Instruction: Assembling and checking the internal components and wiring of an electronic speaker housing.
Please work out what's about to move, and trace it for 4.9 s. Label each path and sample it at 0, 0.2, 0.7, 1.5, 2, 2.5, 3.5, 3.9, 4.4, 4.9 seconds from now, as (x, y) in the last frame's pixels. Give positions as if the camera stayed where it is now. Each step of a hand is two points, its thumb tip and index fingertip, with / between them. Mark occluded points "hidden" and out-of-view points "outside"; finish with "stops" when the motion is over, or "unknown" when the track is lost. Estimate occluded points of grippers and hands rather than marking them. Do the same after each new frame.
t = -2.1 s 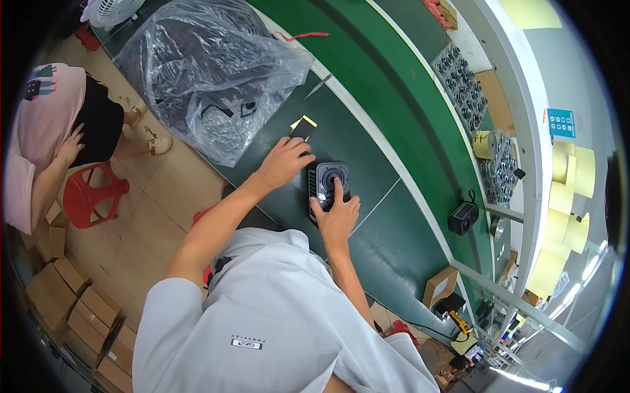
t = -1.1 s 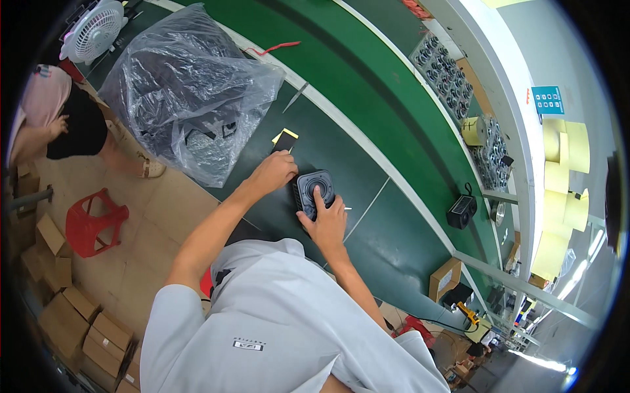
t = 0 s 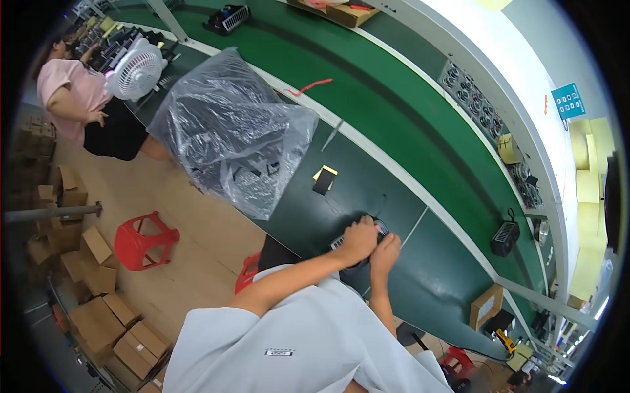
black portable speaker with solar panel: (362, 242) (362, 248) (353, 251) (345, 246) (342, 246) (348, 249) (342, 237) stops
left hand: (376, 226)/(366, 222) (373, 227)/(363, 226) (365, 228)/(359, 217) (352, 216)/(347, 211) (355, 218)/(349, 219) (333, 253)/(311, 253) (326, 208)/(318, 213) (326, 211)/(317, 215) (332, 212)/(326, 214) (335, 210)/(329, 212)
right hand: (389, 232)/(388, 233) (388, 236)/(387, 237) (379, 240)/(375, 233) (381, 224)/(364, 222) (366, 227)/(362, 224) (373, 240)/(376, 237) (364, 242)/(366, 254) (373, 228)/(369, 234) (375, 238)/(371, 236) (371, 233)/(368, 233)

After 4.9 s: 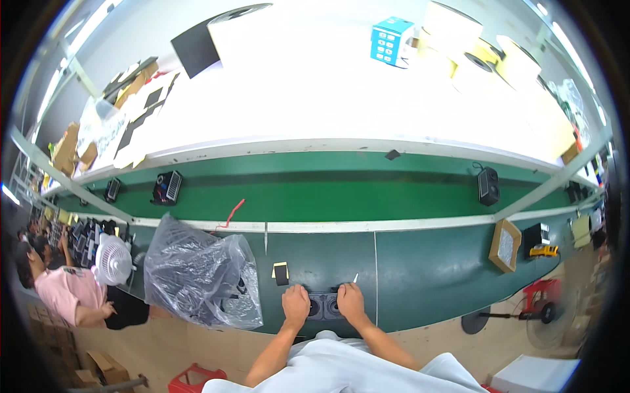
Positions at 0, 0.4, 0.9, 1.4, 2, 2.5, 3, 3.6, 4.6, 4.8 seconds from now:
black portable speaker with solar panel: (324, 306) (325, 302) (326, 303) (323, 302) (322, 304) (323, 310) (317, 311) (317, 293) (369, 173) (377, 174)
left hand: (305, 288)/(303, 292) (301, 284)/(299, 287) (299, 283)/(297, 287) (298, 287)/(297, 291) (299, 293)/(298, 295) (296, 304)/(298, 295) (277, 315)/(284, 298) (269, 314)/(278, 311) (265, 340)/(264, 340) (268, 333)/(268, 334)
right hand: (344, 285)/(345, 286) (543, 358)/(593, 243) unknown

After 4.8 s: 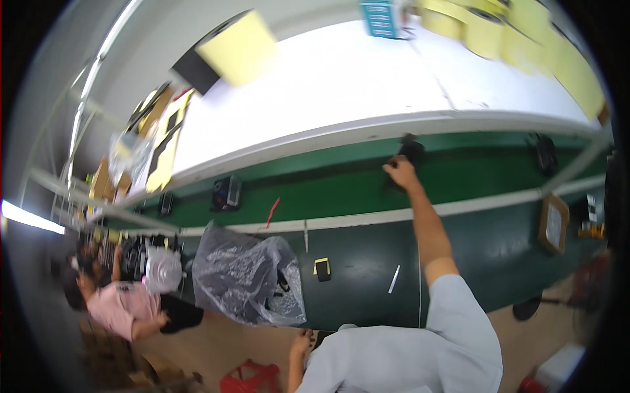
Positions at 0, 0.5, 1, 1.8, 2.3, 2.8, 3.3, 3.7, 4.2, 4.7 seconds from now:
black portable speaker with solar panel: (408, 157) (431, 158) stops
black two-part speaker housing with solar panel: (226, 194) (226, 194) (274, 234) (364, 299) (353, 298) (358, 297) stops
left hand: (312, 329)/(313, 329) (239, 245)/(241, 244) (228, 200)/(225, 195) (371, 292)/(371, 289) (345, 279)/(344, 269) (350, 275)/(350, 266) (358, 279)/(354, 272) (358, 278)/(355, 270) (341, 285)/(341, 274) (342, 283)/(341, 272)
right hand: (386, 166)/(392, 163) (337, 288)/(337, 291) (359, 287)/(363, 288) (414, 284)/(410, 284) (354, 291)/(357, 289) (353, 279)/(356, 281) (355, 282)/(356, 284) (373, 286)/(374, 286) (404, 276)/(412, 274) (398, 272)/(404, 272)

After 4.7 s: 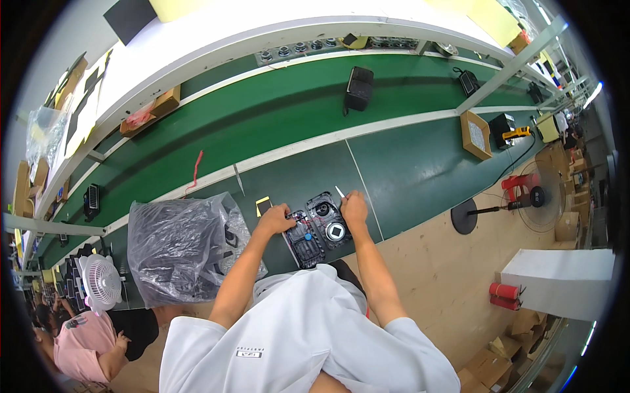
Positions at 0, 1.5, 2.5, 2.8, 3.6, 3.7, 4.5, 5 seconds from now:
left hand: (293, 222)/(288, 212) (284, 222)/(280, 213) (280, 222)/(279, 220) (281, 224)/(281, 221) (290, 227)/(286, 223) (289, 227)/(286, 222) (249, 223)/(245, 221) (236, 228)/(237, 227)
right hand: (345, 199)/(351, 197) (344, 200)/(350, 200) (303, 222)/(297, 217) (301, 226)/(294, 221) (298, 231)/(293, 225) (299, 229)/(293, 224) (360, 228)/(356, 225) (352, 235)/(348, 233)

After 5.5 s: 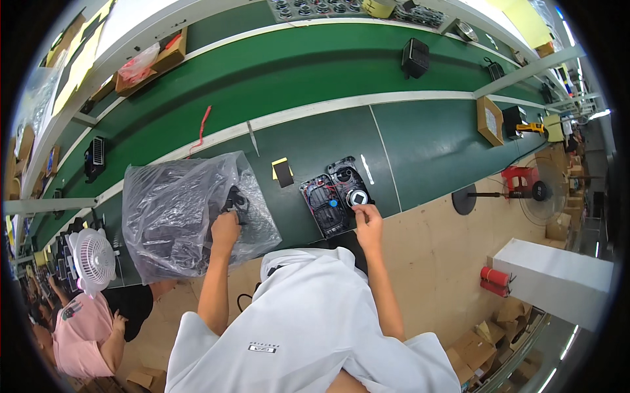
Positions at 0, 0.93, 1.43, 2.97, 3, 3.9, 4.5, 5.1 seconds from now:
black wrist strap: (233, 200) (294, 204) (309, 209) (299, 187) stops
left hand: (239, 226)/(236, 220) (304, 210)/(304, 197) (306, 203)/(307, 194) (295, 187)/(293, 188) stops
right hand: (361, 210)/(357, 207) (316, 207)/(318, 205) (321, 208)/(323, 203) (307, 194)/(308, 191) (306, 194)/(307, 191) (308, 195)/(309, 191) (309, 195)/(310, 191) (306, 199)/(307, 196)

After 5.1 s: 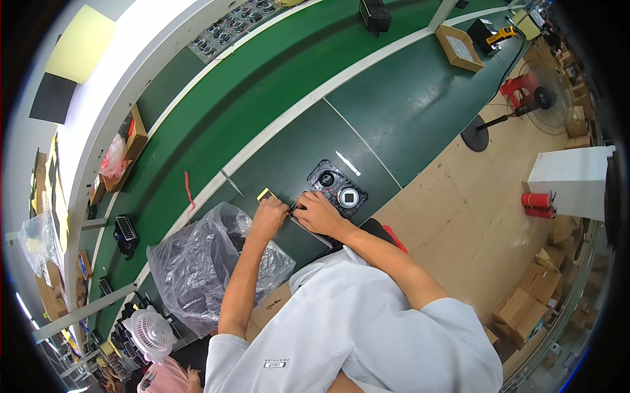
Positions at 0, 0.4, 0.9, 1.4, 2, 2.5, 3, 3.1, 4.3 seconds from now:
black two-part speaker housing with solar panel: (327, 200) (327, 200) (327, 202) (332, 205) (332, 197) (337, 214) (333, 212) (335, 212) (328, 211)
black wrist strap: (291, 208) (291, 207) (275, 205) hidden hidden (313, 193) (282, 200) (282, 201) (281, 206)
left hand: (289, 214)/(286, 211) (287, 211)/(287, 210) (280, 189)/(280, 170) (333, 188)/(323, 178) (321, 175)/(314, 172) (326, 203)/(308, 177) (326, 206)/(312, 186) (325, 206)/(312, 186) (320, 219)/(318, 224)
right hand: (300, 219)/(300, 215) (300, 218)/(299, 215) (340, 181)/(339, 178) (360, 184)/(364, 181) (355, 173)/(340, 178) (351, 220)/(347, 201) (333, 222)/(344, 196) (333, 221)/(345, 194) (331, 232)/(331, 197)

